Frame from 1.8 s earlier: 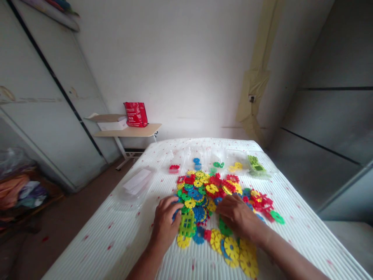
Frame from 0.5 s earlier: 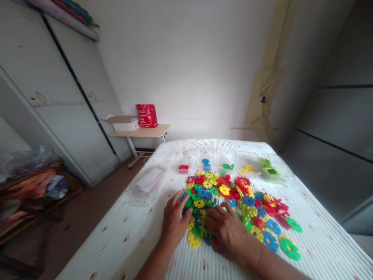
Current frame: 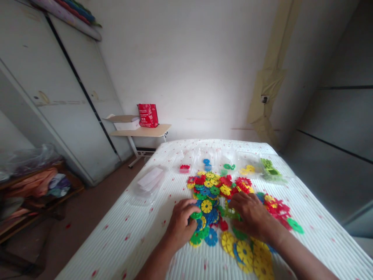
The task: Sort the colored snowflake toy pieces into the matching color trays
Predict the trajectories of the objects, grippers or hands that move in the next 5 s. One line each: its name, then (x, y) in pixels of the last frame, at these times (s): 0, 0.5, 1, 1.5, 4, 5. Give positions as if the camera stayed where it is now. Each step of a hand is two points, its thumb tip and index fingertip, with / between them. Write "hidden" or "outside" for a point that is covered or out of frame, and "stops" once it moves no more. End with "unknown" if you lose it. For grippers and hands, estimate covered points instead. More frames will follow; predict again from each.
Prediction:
lime green square grid piece: (231, 213) (229, 213) (229, 213) (229, 213) hidden (230, 221)
left hand: (190, 220)/(200, 213) (184, 208)/(192, 205) (182, 205)/(186, 193) (185, 206)/(190, 197) stops
right hand: (234, 220)/(231, 213) (214, 182)/(209, 179) (212, 180)/(210, 179) (218, 189)/(217, 193) unknown

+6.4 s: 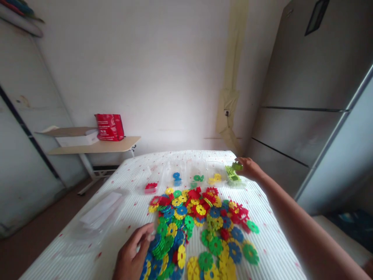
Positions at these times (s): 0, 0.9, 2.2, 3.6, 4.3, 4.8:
lime green square grid piece: (237, 166) (229, 168) stops
left hand: (151, 235)/(152, 228) (150, 235)/(152, 228) (152, 235)/(153, 229) (193, 241)/(196, 229) (172, 201)/(172, 193) (177, 210)/(178, 199)
right hand: (238, 172)/(234, 162) (228, 171)/(223, 167) (246, 171)/(239, 170) (217, 214)/(213, 204) (206, 199)/(206, 191) (203, 215)/(200, 202)

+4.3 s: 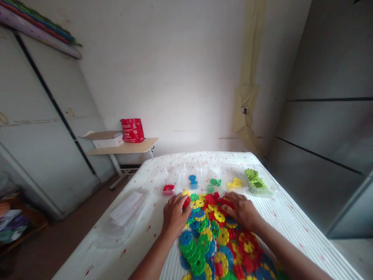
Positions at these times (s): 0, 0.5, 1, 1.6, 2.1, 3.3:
pile of multicolored snowflake pieces: (214, 236) (212, 235) (205, 238) (206, 239) (211, 250) (211, 250)
left hand: (189, 205)/(189, 197) (194, 215)/(195, 204) (192, 218)/(197, 215) (186, 212)/(192, 211) (183, 217)/(189, 210) (182, 213)/(187, 209)
right hand: (225, 207)/(224, 197) (223, 224)/(218, 209) (220, 238)/(209, 228) (210, 277)/outside (230, 225)/(225, 228) (230, 218)/(230, 221)

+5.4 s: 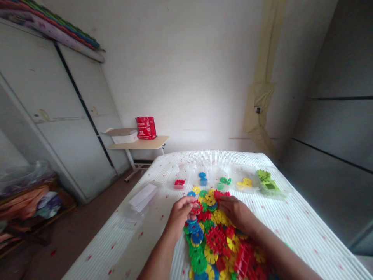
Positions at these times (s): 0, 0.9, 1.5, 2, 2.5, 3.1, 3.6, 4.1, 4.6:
red square grid piece: (216, 238) (216, 238) (212, 220) (208, 218) (206, 219) (179, 178) (183, 182) stops
left hand: (195, 203)/(195, 200) (196, 205)/(196, 198) (198, 205)/(198, 199) (203, 207)/(205, 203) (207, 216)/(209, 205) (181, 173)/(179, 170) (182, 178)/(184, 175) (201, 223)/(211, 223) (222, 255)/(229, 238)
right hand: (221, 206)/(217, 210) (221, 220)/(212, 219) (222, 231)/(211, 210) (221, 225)/(213, 205) (217, 228)/(211, 209) (234, 199)/(231, 191) (239, 209)/(234, 206) unknown

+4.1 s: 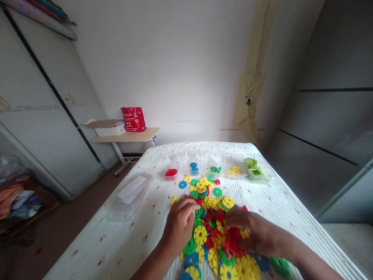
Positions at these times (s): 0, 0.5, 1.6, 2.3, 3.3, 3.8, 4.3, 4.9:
red toothed ring piece: hidden (227, 212) (235, 216) (216, 217) (205, 216) (205, 217) (165, 168) (174, 163)
left hand: (191, 210)/(201, 209) (211, 236)/(217, 221) (200, 222)/(206, 225) (199, 217)/(198, 206) (201, 220)/(199, 208) (201, 221)/(198, 211) (163, 171)/(161, 164) (174, 160)/(172, 159)

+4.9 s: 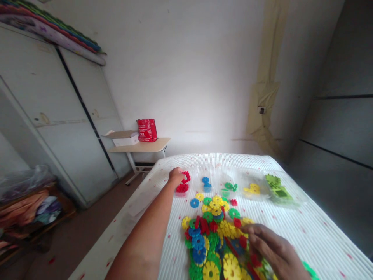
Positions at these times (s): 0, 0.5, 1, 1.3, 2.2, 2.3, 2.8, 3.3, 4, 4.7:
left hand: (186, 173)/(183, 172) (188, 176)/(185, 173) (191, 192)/(196, 189) (210, 232)/(212, 219) (204, 230)/(215, 230) (205, 228)/(214, 228) (219, 245)/(224, 235) (216, 244)/(226, 242) (214, 242)/(221, 236) (203, 232)/(210, 229)
right hand: (252, 238)/(244, 236) (258, 230)/(250, 228) (263, 227)/(259, 226) (266, 230)/(257, 223) (261, 227)/(254, 224) (261, 226)/(254, 224) (256, 231)/(249, 228) (252, 241)/(245, 239) (261, 270)/(248, 247) (253, 247)/(245, 236)

